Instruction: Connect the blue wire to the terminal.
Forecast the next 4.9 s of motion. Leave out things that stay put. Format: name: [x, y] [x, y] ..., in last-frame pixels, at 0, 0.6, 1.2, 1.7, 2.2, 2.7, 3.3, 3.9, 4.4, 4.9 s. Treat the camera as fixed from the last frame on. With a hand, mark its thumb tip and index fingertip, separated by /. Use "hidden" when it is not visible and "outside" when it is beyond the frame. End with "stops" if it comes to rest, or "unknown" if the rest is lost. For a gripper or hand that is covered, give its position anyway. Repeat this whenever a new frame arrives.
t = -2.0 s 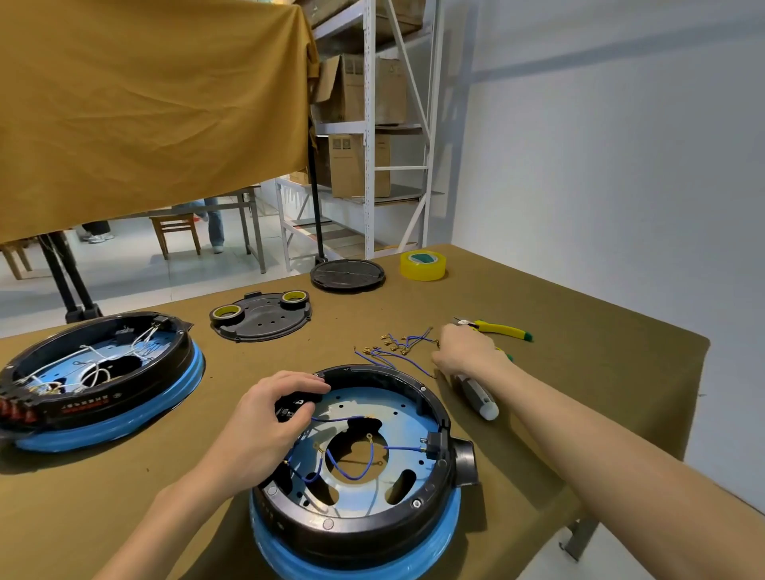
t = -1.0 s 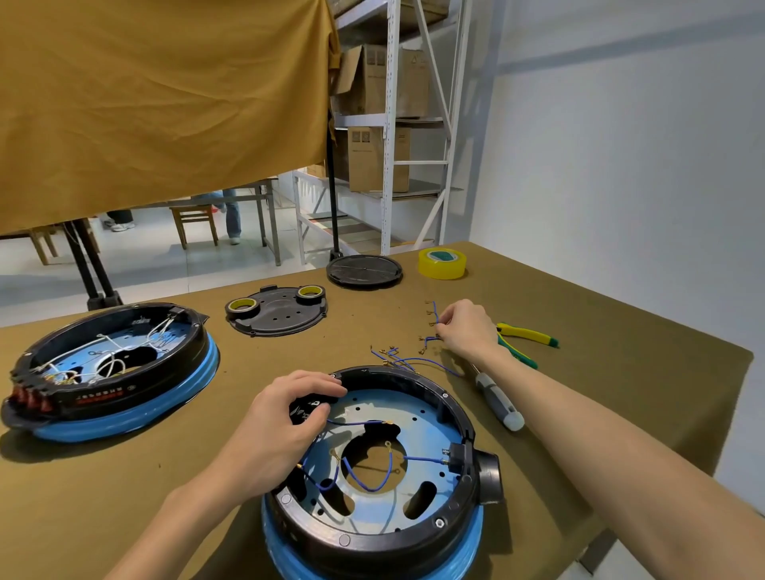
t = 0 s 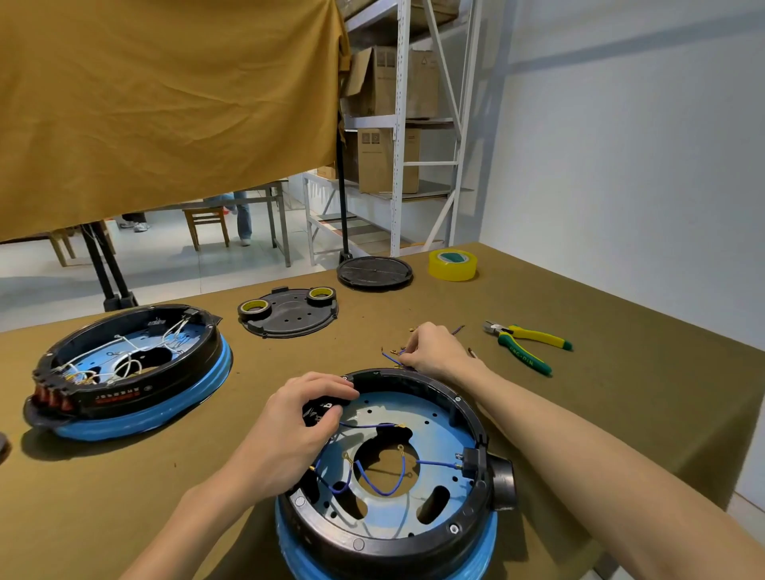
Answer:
blue wire with ring terminal: [402, 354] [371, 305] [343, 362] [344, 387] [344, 392] [345, 407] [360, 437] [357, 422] stops
left hand: [337, 401]/[359, 391] [338, 394]/[353, 383] [316, 360]/[325, 346] [334, 384]/[339, 361] [334, 396]/[341, 376] [339, 404]/[342, 373] [311, 395]/[325, 380] [315, 398]/[318, 389] stops
right hand: [401, 355]/[408, 361] [379, 308]/[376, 311] [352, 364]/[348, 370] [353, 382]/[348, 388] [351, 387]/[346, 395] [352, 390]/[348, 397] [346, 411]/[348, 422] [346, 412]/[345, 420] stops

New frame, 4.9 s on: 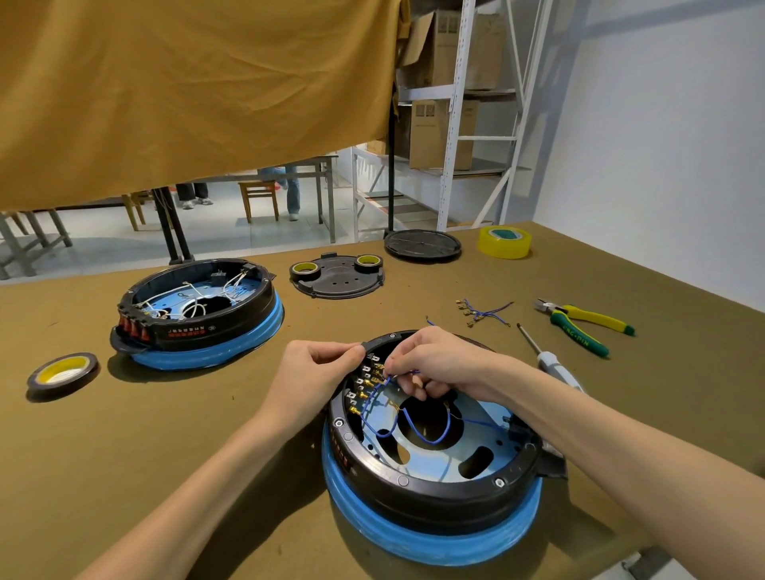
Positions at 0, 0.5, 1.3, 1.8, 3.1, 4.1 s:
blue wire with ring terminal: [399, 374] [399, 375] [390, 377] [376, 377] [370, 370] [374, 369]
left hand: [362, 347]/[369, 345] [363, 346]/[371, 346] [363, 346]/[372, 347] [362, 345]/[374, 350] [356, 357]/[358, 358] [362, 360]/[370, 360]
right hand: [387, 367]/[384, 377] [388, 368]/[385, 374] [385, 364]/[385, 374] [369, 380]/[373, 381] [359, 376]/[366, 376] [381, 362]/[381, 369]

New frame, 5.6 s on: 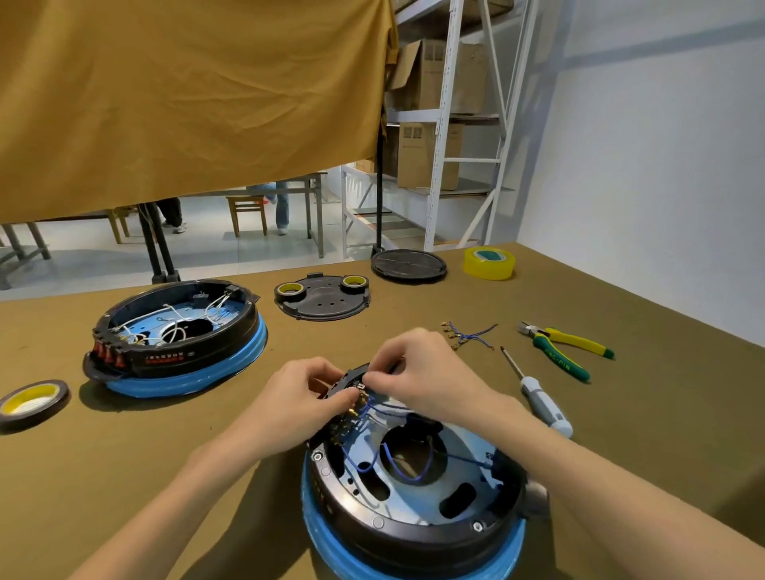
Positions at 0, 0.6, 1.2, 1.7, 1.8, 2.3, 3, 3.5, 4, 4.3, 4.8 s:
round black and blue housing: [412, 471] [389, 470] [351, 458] [385, 447] [392, 445] [391, 448] [392, 453] [406, 445] [412, 443] stops
blue wire with ring terminal: [382, 404] [391, 391] stops
long blue wire with brass terminals: hidden [437, 337] [451, 355] [433, 299] [423, 308] [383, 356] [350, 400] hidden hidden hidden [435, 440]
left hand: [360, 387]/[353, 381] [344, 390]/[341, 388] [309, 374]/[315, 369] [332, 366]/[329, 354] [331, 341]/[329, 325] [352, 336]/[350, 313] [318, 363]/[336, 351] [315, 373]/[337, 357] [316, 375]/[337, 360] [317, 375]/[337, 359] [329, 370]/[323, 350]
right hand: [365, 378]/[370, 386] [441, 350]/[448, 355] [438, 392]/[443, 394] [426, 329]/[422, 337] [416, 337]/[413, 344] [389, 375]/[388, 372] [351, 374]/[360, 381] [340, 394]/[340, 403] [342, 404]/[339, 409] [342, 408]/[338, 414] [341, 411]/[339, 419]

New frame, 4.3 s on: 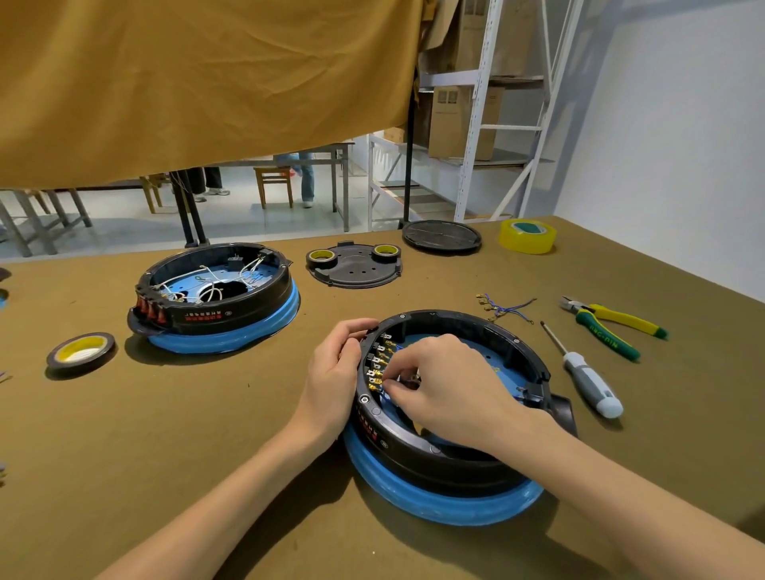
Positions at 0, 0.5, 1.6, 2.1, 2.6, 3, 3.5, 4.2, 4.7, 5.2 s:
round black and blue housing: [449, 411] [449, 412] [447, 411] [451, 412] [434, 415] [377, 398] [383, 399] [419, 405] stops
long blue wire with brass terminals: hidden [513, 396] [512, 395] [517, 399] [446, 390] [423, 383] stops
blue wire with brass terminals: hidden hidden hidden hidden hidden [465, 332] [466, 295] [419, 283] [411, 312] [392, 329]
left hand: [354, 338]/[374, 323] [366, 334]/[359, 315] [365, 334]/[375, 322] [364, 339]/[374, 319] [380, 343]/[388, 322] [324, 330]/[336, 306] [323, 331]/[339, 308] [419, 308]/[422, 313] [385, 325]/[398, 317] [381, 340]/[393, 297]
right hand: [381, 371]/[376, 377] [380, 374]/[377, 382] [370, 371]/[371, 377] [373, 375]/[373, 382] [389, 336]/[393, 342] [472, 336]/[483, 337] [473, 302]/[470, 318] [416, 285]/[406, 297] [441, 273]/[444, 263] [384, 327]/[385, 340]

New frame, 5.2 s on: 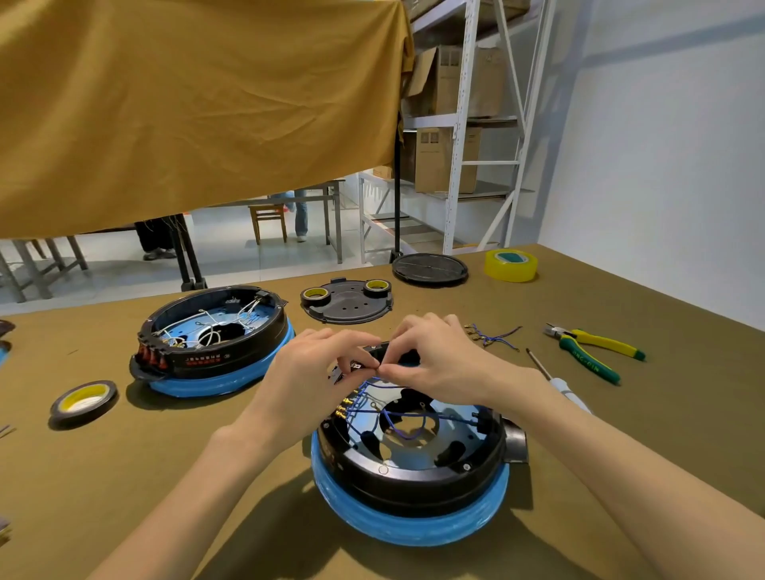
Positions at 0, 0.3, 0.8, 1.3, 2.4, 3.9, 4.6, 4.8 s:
round black and blue housing: [410, 439] [410, 439] [413, 439] [422, 438] [426, 438] [433, 440] stops
blue wire with brass terminals: [381, 366] [399, 388] [376, 398] [385, 410] [395, 408] [413, 395] [412, 384] [411, 383]
left hand: [372, 377]/[381, 336] [336, 337]/[348, 329] [333, 358]/[350, 357] [338, 362]/[353, 359] [342, 361]/[345, 346] [354, 364]/[376, 363] [351, 367]/[365, 360] [353, 365]/[375, 366]
right hand: [374, 365]/[376, 376] [373, 371]/[373, 381] [361, 377]/[368, 392] [365, 400]/[365, 413] [367, 402]/[364, 412] [386, 387]/[387, 394] [383, 382]/[382, 387] [384, 377]/[381, 382]

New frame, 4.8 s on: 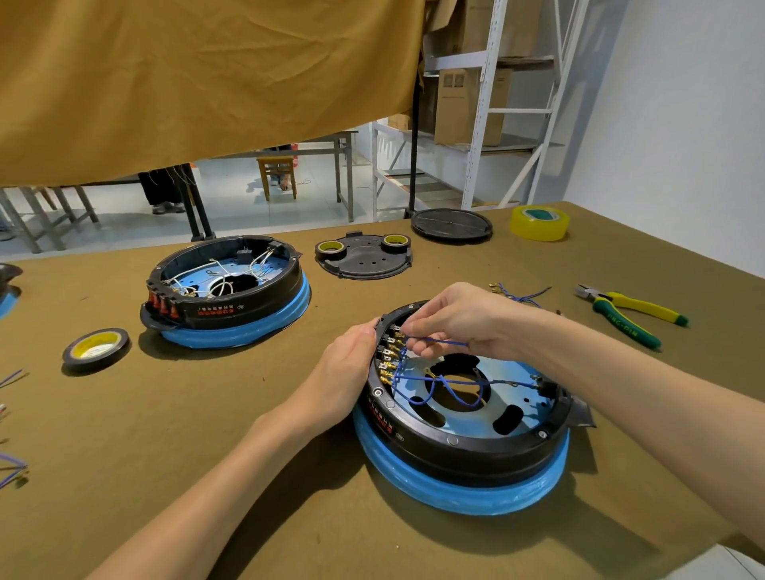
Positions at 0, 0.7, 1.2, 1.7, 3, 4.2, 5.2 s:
round black and blue housing: [460, 402] [461, 402] [461, 402] [456, 399] [440, 399] stops
blue wire with brass terminals: [438, 341] [416, 359] [432, 326] [430, 319] [515, 368] [515, 377] [500, 379]
left hand: [376, 320]/[398, 322] [376, 320]/[403, 327] [395, 311]/[403, 298] [407, 282]/[418, 278] [519, 368]/[527, 319] [518, 377]/[519, 375] [505, 382]/[494, 379]
right hand: [409, 334]/[404, 339] [403, 343]/[396, 343] [426, 312]/[419, 306] [515, 279]/[507, 289] [510, 299]/[520, 323] [511, 298]/[485, 320] [504, 300]/[498, 329]

